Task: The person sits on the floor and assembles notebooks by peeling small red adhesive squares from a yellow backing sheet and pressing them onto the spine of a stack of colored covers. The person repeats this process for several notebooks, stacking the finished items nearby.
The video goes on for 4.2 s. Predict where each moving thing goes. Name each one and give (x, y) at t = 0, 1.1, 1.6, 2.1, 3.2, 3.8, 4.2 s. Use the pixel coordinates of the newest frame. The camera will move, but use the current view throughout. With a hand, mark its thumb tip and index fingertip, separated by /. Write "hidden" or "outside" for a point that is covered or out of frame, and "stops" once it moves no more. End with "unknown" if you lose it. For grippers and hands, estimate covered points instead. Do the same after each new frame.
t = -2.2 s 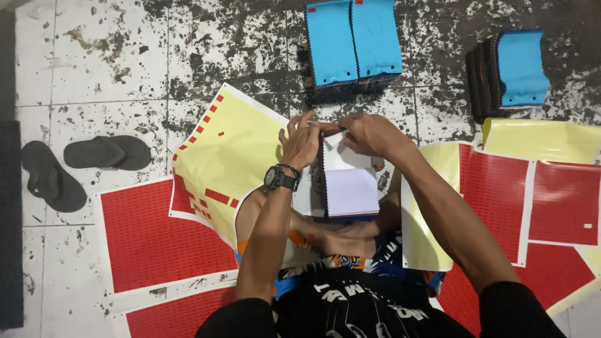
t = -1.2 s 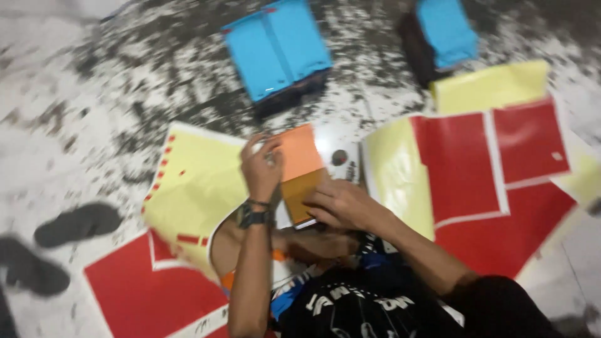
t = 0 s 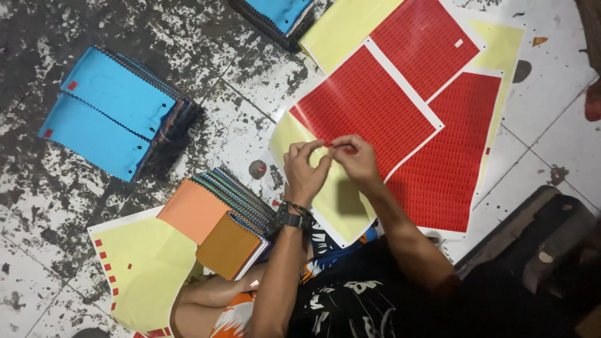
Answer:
left hand: (331, 159)/(325, 145) (326, 145)/(304, 126) (319, 133)/(292, 103) (319, 133)/(286, 111) (310, 139)/(277, 120) (308, 127)/(278, 96) (275, 114)/(261, 106)
right hand: (331, 153)/(330, 141) (334, 153)/(331, 137) (325, 144)/(328, 136) (332, 140)/(330, 124) (328, 138)/(330, 122) (317, 137)/(317, 130) (295, 143)/(311, 121)

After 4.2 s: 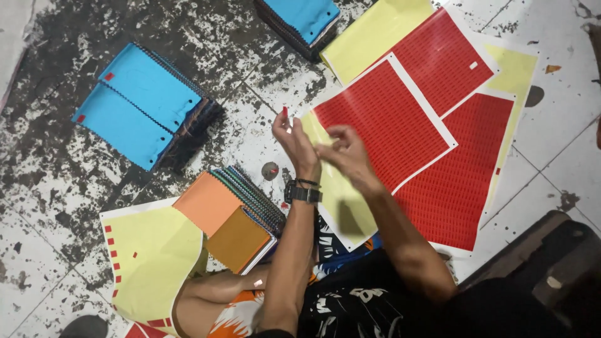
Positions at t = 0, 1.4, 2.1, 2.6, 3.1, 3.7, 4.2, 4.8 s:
small red sticker: hidden hidden (176, 239) (190, 210) (192, 203) (195, 200) (197, 197) hidden
left hand: (297, 117)/(283, 109) (250, 135)/(244, 125) (146, 253)/(176, 237) (167, 242)/(165, 226) (202, 218)/(197, 212) (198, 220)/(192, 208) (189, 226)/(172, 213) (182, 225)/(173, 211)
right hand: (313, 146)/(328, 128) (288, 168)/(294, 159) (187, 234)/(181, 231) (197, 211)/(197, 209) (194, 202)/(198, 200) (207, 192)/(207, 181) (207, 192)/(203, 188) (207, 202)/(204, 200)

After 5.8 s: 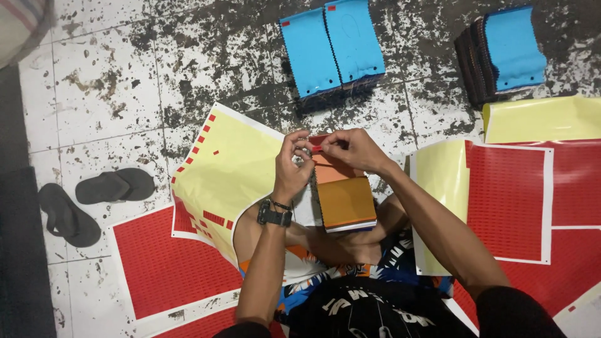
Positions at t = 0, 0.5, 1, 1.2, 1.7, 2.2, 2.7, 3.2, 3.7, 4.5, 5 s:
small red sticker: hidden hidden hidden hidden hidden hidden (315, 151) (317, 143) (318, 139) hidden hidden
small red sticker: hidden hidden hidden hidden hidden hidden hidden hidden hidden (305, 147) (316, 153)
left hand: (308, 161)/(308, 132) (309, 165)/(309, 135) (305, 157)/(301, 138) (311, 157)/(311, 149) (309, 159)/(314, 146) (296, 159)/(297, 134) (301, 157)/(300, 132) (308, 152)/(312, 147) (310, 155)/(314, 144) (294, 154)/(288, 129) (301, 153)/(301, 131)
right hand: (324, 152)/(321, 149) (324, 153)/(323, 152) (327, 145)/(326, 144) (326, 147)/(325, 145) (326, 149)/(329, 146) (321, 144)/(327, 142) (320, 151)/(320, 146) (322, 143)/(322, 143) (323, 145)/(325, 144) (333, 155)/(333, 155) (323, 154)/(322, 153)

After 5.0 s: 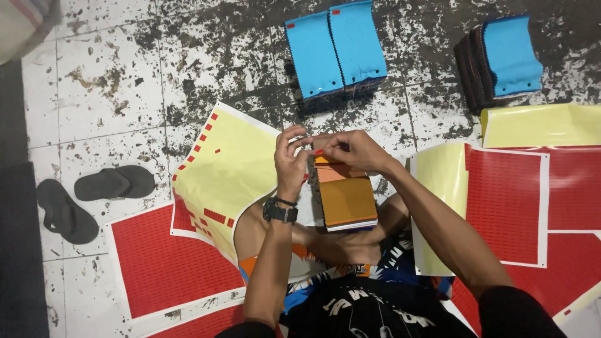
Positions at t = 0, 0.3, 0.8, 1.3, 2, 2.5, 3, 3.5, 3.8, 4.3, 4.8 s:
small red sticker: hidden hidden hidden hidden (301, 174) (317, 164) (312, 145) (320, 141) hidden hidden hidden
left hand: (304, 153)/(304, 131) (306, 154)/(309, 132) (316, 156)/(315, 152) (315, 158)/(319, 148) (296, 146)/(288, 130) (306, 126)/(309, 120) (311, 151)/(308, 147) (314, 156)/(315, 152) (314, 157)/(318, 145) (303, 148)/(305, 142) (308, 123)/(322, 119)
right hand: (325, 155)/(324, 153) (327, 155)/(327, 154) (328, 147)/(331, 149) (330, 141)/(332, 131) (337, 169)/(333, 158) (322, 162)/(320, 163) (324, 147)/(326, 148) (328, 147)/(331, 146) (325, 145)/(331, 138) (327, 141)/(334, 143) (323, 163)/(320, 161)

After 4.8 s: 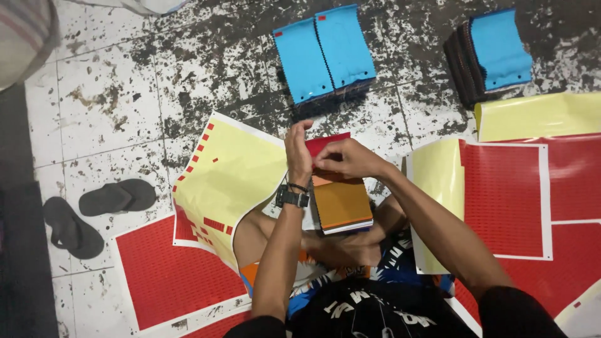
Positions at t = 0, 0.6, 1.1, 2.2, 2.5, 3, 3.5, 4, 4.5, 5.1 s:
multicolored fabric swatch stack: (339, 184) (343, 184) (343, 182) (341, 182) (342, 181) (339, 176) (335, 175) (326, 175) stops
left hand: (299, 127)/(314, 122) (311, 157)/(309, 155) (310, 156)/(311, 147) (304, 142)/(321, 142) (306, 139)/(320, 139) (302, 133)/(318, 135) (314, 162)/(321, 140) (323, 170)/(317, 142) (324, 172)/(315, 141) (318, 163)/(312, 141)
right hand: (317, 165)/(314, 163) (319, 146)/(320, 148) (317, 147)/(322, 146) (331, 157)/(331, 155) (334, 175)/(322, 149) (335, 157)/(331, 150) (336, 222)/(339, 208) (332, 231)/(331, 199) (345, 227)/(333, 212) (341, 242)/(335, 214)

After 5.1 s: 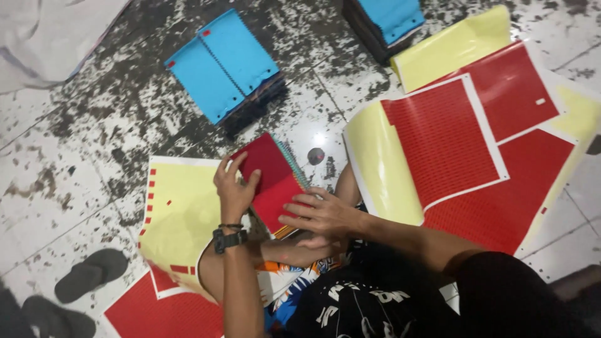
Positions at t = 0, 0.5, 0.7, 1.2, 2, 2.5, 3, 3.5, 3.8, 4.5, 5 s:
red sticker sheet with yellow backing: (423, 148) (419, 153) (427, 152) (427, 162) (422, 163) stops
left hand: (259, 172)/(245, 153) (374, 165)/(378, 155) (387, 163)/(392, 146) (395, 171)/(392, 130) (390, 167)/(384, 139) (380, 146)/(378, 137) (384, 148)/(372, 125) (378, 134)/(357, 110) (373, 131)/(358, 106) (375, 127)/(354, 102) (377, 129)/(363, 105)
right hand: (296, 243)/(280, 219) (381, 139)/(388, 133) (386, 166)/(397, 143) (387, 155)/(393, 140) (382, 151)/(388, 144) (381, 148)/(386, 141) (384, 150)/(385, 136) (380, 145)/(382, 145) (388, 142)/(391, 129) (377, 141)/(382, 135) (381, 137)/(385, 132)

